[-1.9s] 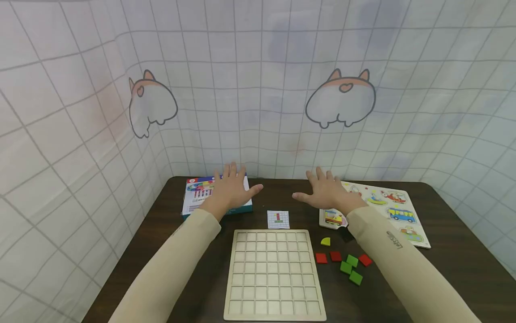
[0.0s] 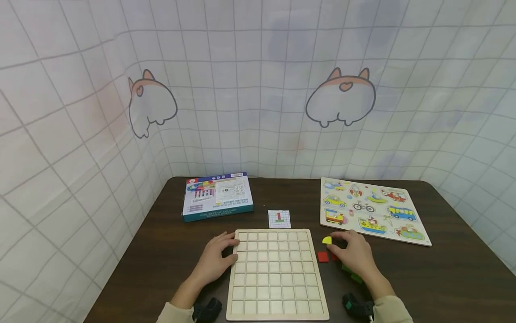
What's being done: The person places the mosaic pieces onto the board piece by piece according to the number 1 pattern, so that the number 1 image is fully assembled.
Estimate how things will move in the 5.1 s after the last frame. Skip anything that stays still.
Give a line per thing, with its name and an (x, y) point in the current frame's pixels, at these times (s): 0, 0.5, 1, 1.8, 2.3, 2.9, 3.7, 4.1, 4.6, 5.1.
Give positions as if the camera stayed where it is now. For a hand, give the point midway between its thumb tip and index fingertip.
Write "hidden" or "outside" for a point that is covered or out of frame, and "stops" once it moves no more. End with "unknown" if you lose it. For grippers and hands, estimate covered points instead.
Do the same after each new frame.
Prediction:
yellow quarter-circle mosaic piece: (327, 240) (326, 240) (327, 239) (300, 234) (278, 240) (265, 243) stops
right hand: (326, 237) (325, 237) (327, 238) (302, 233) (279, 238) (266, 240) (265, 242) (265, 242) (266, 241) (294, 237)

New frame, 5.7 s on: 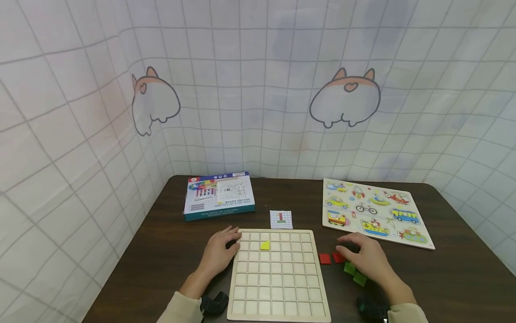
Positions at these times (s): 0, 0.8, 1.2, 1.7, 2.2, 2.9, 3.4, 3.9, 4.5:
red square mosaic piece: (339, 257) (337, 253) (337, 252) (337, 251) (312, 247) (283, 247) (278, 245) stops
right hand: (332, 241) (334, 250) (335, 250) (335, 248) (310, 245) (285, 245) (279, 241) stops

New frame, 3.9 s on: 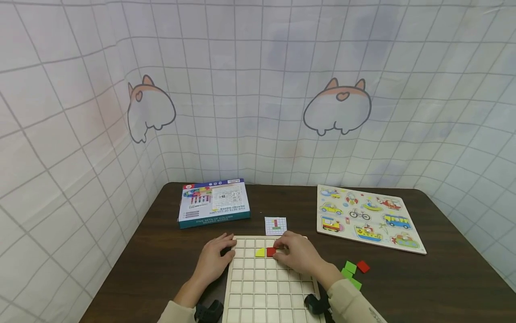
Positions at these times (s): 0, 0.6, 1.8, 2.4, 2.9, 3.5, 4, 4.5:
right hand: (272, 248) (272, 249) (314, 244) (341, 245) (355, 254) (356, 260) (358, 258) (359, 256)

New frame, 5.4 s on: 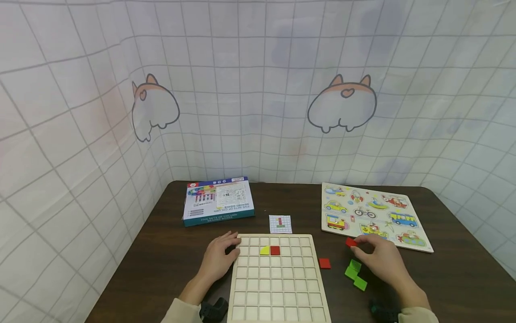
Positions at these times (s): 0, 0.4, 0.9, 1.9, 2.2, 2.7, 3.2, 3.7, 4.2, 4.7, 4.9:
red square mosaic piece: (352, 243) (328, 246) (303, 247) (275, 258) (272, 263) (274, 263) stops
right hand: (348, 242) (326, 244) (302, 245) (276, 255) (273, 259) (275, 262) (277, 257) (277, 256) (276, 256) (278, 253) (287, 247)

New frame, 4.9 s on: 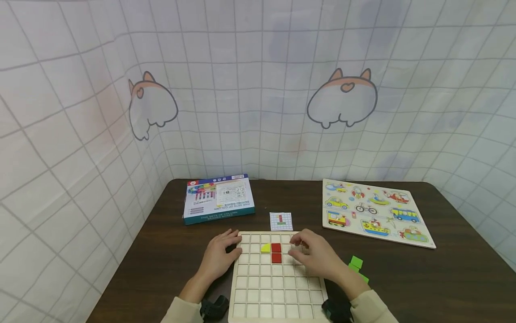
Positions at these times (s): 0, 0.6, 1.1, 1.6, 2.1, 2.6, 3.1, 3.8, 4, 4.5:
red square mosaic piece: (327, 258) (327, 258) (325, 261) (325, 260) (325, 260) (327, 260) (316, 257) (292, 271) (287, 271) (279, 270)
right hand: (288, 244) (318, 244) (322, 255) (322, 255) (322, 257) (324, 256) (313, 256) (291, 267) (286, 268) (279, 267)

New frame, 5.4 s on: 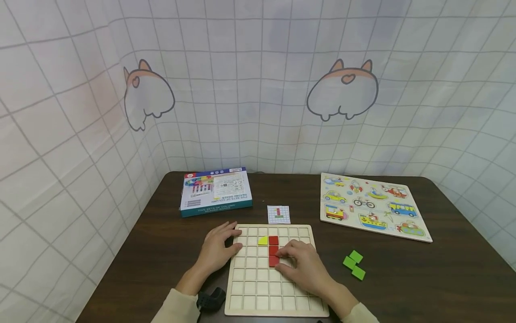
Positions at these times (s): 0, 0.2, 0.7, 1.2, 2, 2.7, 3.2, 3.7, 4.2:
green square mosaic piece: (356, 257) (356, 257) (356, 257) (356, 257) (356, 257) (356, 257) (354, 257) (351, 252) (348, 249)
right hand: (273, 258) (274, 258) (276, 256) (302, 238) (351, 232) (355, 250) (349, 252) (347, 250) (346, 247)

